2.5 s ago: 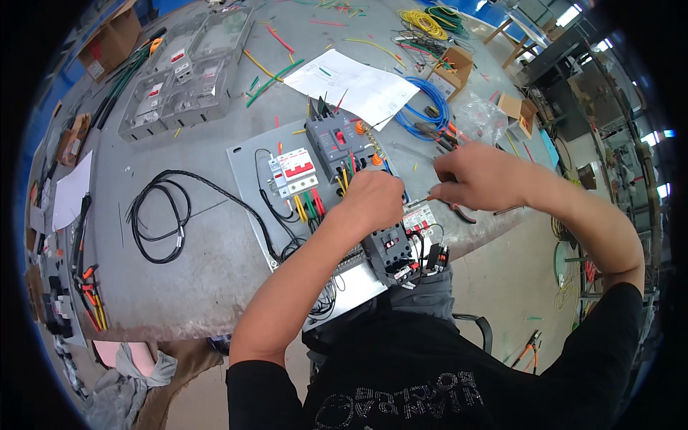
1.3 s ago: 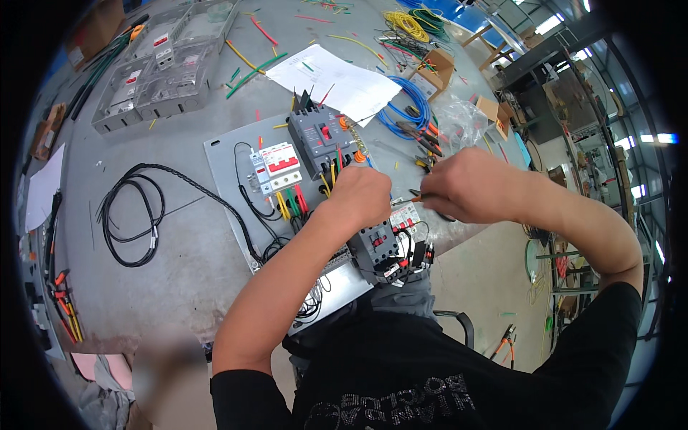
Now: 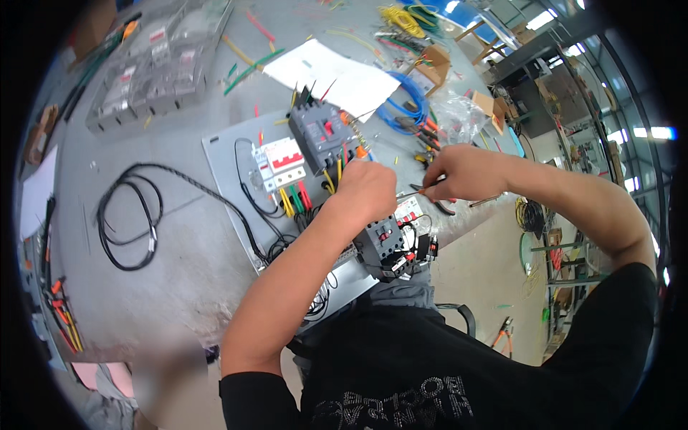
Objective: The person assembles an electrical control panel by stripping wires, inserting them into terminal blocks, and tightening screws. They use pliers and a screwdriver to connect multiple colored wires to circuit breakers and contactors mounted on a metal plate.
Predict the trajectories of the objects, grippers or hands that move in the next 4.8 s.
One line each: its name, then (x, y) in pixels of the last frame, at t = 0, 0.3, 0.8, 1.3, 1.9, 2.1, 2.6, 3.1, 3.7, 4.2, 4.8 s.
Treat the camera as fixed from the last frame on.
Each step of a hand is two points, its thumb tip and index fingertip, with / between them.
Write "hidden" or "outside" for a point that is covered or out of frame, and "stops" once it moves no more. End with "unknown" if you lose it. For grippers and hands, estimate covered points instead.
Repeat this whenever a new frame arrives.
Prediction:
screwdriver with dark green and orange handle: (421, 190) (442, 187) (437, 193) (430, 187) (428, 189) (429, 185) (429, 184) (425, 187) (426, 183) (426, 181) (429, 186)
left hand: (380, 197)/(378, 196) (375, 186)/(377, 176) (370, 187)/(376, 177) (375, 187)/(378, 179) (375, 195)/(376, 188) (373, 192)/(375, 187) (376, 193)/(376, 188) (370, 190)/(377, 182) (372, 191)/(376, 185) (370, 195)/(365, 188) (370, 189)/(377, 182)
right hand: (430, 198)/(432, 193) (453, 196)/(453, 186) (455, 201)/(445, 193) (449, 189)/(451, 175) (442, 192)/(449, 168) (440, 194)/(445, 169) (441, 190)/(446, 164) (437, 190)/(442, 164) (438, 188)/(443, 161) (437, 190)/(438, 165) (440, 190)/(453, 170)

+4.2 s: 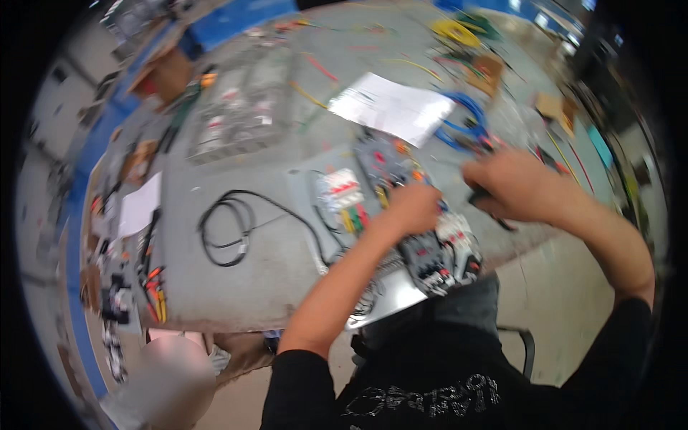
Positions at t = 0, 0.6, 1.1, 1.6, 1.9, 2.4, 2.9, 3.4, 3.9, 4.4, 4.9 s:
screwdriver with dark green and orange handle: (470, 201) (472, 205) (471, 204) (472, 204) (473, 205) (471, 198) (468, 206) (472, 208) (471, 208) (478, 204) (482, 208)
right hand: (482, 209)/(481, 184) (482, 210)/(497, 187) (484, 205)/(487, 180) (482, 209)/(489, 181) (482, 210)/(490, 182) (474, 208)/(486, 178) (477, 212)/(489, 189) (486, 211)/(489, 193) (479, 205)/(484, 199) (483, 209)/(485, 204) (486, 214)/(487, 212)

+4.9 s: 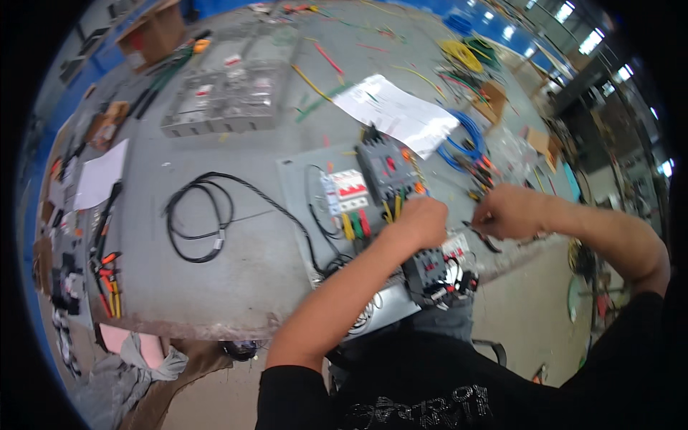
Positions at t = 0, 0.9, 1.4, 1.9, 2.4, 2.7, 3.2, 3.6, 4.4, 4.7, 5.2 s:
screwdriver with dark green and orange handle: (474, 225) (471, 226) (474, 224) (478, 174) stops
left hand: (434, 229)/(436, 223) (435, 226)/(436, 222) (436, 228)/(437, 223) (428, 202)/(423, 197) (424, 209)/(414, 205) (421, 209)/(419, 208) (422, 212)/(419, 210) (422, 217)/(416, 214) (437, 222)/(423, 209) (439, 224)/(424, 212) (435, 222)/(419, 213)
right hand: (484, 231)/(484, 230) (487, 233)/(488, 225) (484, 230)/(487, 227) (453, 205)/(459, 199) (426, 215)/(433, 216) (429, 215)/(434, 210) (431, 213)/(429, 207) (431, 209)/(430, 203) (429, 215)/(432, 210) (428, 217)/(427, 211) (426, 211)/(429, 206)

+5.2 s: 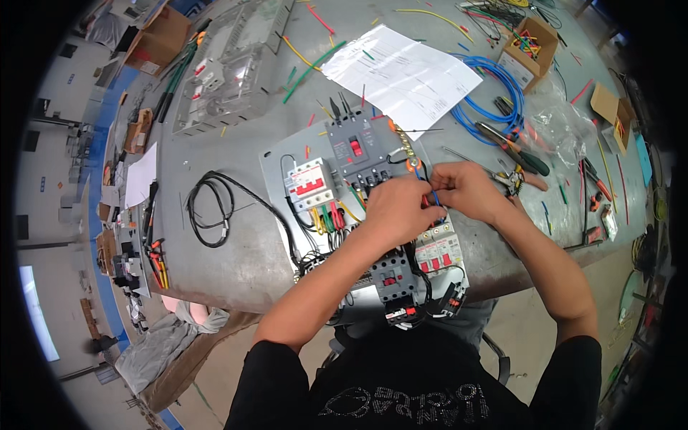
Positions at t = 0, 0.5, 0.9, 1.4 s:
left hand: (440, 215)/(425, 201) (436, 212)/(421, 197) (411, 200)/(417, 192) (406, 209)/(418, 200)
right hand: (437, 197)/(440, 191) (433, 198)/(434, 191) (426, 198)/(434, 174) (430, 197)/(432, 165)

